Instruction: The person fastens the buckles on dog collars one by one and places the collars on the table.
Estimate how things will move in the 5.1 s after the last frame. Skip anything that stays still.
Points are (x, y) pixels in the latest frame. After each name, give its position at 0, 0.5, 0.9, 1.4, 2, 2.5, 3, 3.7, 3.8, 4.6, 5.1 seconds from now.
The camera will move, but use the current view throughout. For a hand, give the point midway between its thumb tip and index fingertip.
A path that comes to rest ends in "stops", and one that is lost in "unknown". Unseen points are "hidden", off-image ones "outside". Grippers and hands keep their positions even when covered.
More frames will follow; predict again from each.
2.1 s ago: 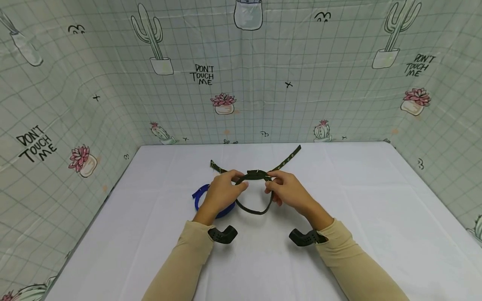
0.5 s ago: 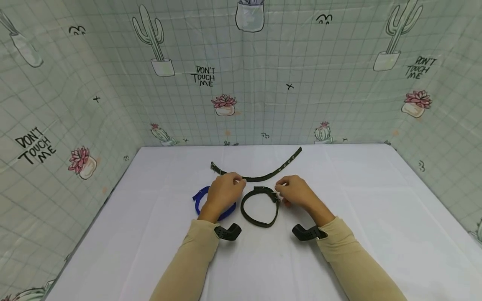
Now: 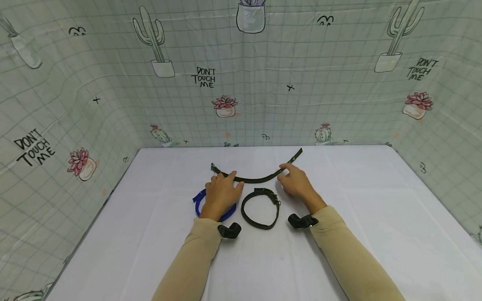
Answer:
dark green dog collar with eyelets: (258, 180) (258, 182) (259, 185) (259, 187) (259, 183) (263, 189) (268, 194) (266, 202) (266, 202) (264, 202) (266, 198)
left hand: (242, 176) (241, 177) (240, 178) (237, 176) (234, 161) (234, 160) (240, 165) (239, 161) (238, 160) (246, 163) (248, 164)
right hand: (281, 170) (278, 175) (280, 176) (279, 174) (278, 168) (285, 166) (304, 161) (289, 170) (289, 170) (283, 173) (278, 177)

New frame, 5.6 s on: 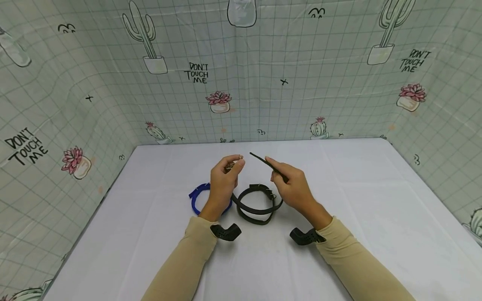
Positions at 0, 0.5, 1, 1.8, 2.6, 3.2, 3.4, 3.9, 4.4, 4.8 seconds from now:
dark green dog collar with eyelets: (258, 191) (258, 190) (262, 193) (263, 196) (264, 195) (264, 191) (266, 192) stops
left hand: (245, 159) (250, 161) (262, 168) (258, 166) (248, 165) (247, 165) (252, 167) (268, 173) stops
right hand: (272, 165) (269, 168) (268, 168) (265, 172) (262, 176) (267, 175) (267, 173) (274, 163) (280, 155) (279, 160)

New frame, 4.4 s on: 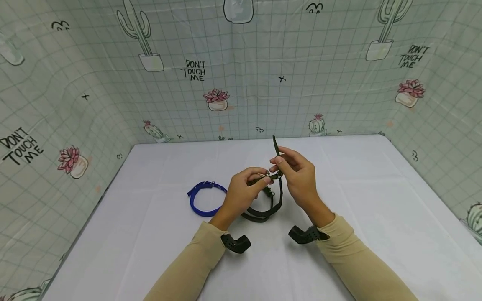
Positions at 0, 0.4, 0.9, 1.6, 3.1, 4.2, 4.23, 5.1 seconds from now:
dark green dog collar with eyelets: (264, 194) (265, 194) (262, 195) (262, 195) (266, 187) stops
left hand: (271, 175) (268, 172) (265, 172) (267, 173) (254, 162) (263, 169) (264, 170) (268, 172)
right hand: (278, 153) (277, 158) (278, 166) (282, 173) (267, 170) (271, 168) stops

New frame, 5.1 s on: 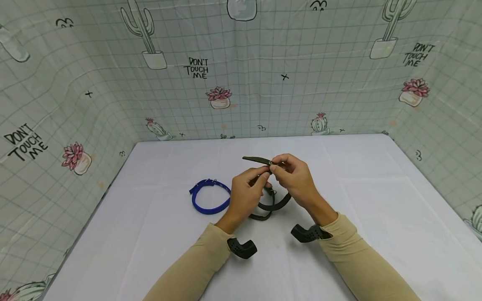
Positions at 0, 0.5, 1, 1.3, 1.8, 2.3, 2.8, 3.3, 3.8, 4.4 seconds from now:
left hand: (271, 171) (270, 170) (261, 168) (263, 170) (264, 166) (266, 168) (268, 170) (270, 171) stops

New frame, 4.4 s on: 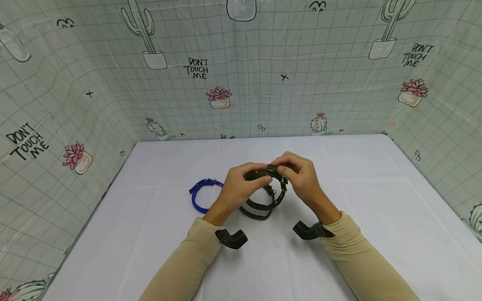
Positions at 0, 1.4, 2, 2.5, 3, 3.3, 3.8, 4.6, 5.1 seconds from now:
dark green dog collar with eyelets: (265, 188) (262, 187) (259, 186) (261, 190) (265, 192) (266, 192) (266, 192) (273, 189) (286, 183)
right hand: (276, 167) (276, 171) (270, 173) (270, 174) (274, 174) (275, 174) (276, 172) (286, 169) (300, 164)

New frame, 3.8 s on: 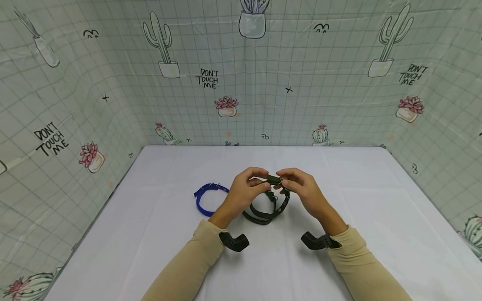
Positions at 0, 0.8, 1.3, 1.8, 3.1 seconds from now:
dark green dog collar with eyelets: (270, 196) (276, 193) (289, 188) (299, 195) (305, 203)
left hand: (271, 179) (269, 178) (276, 185) (286, 196) (296, 210)
right hand: (280, 177) (289, 175) (302, 171) (307, 177) (313, 184)

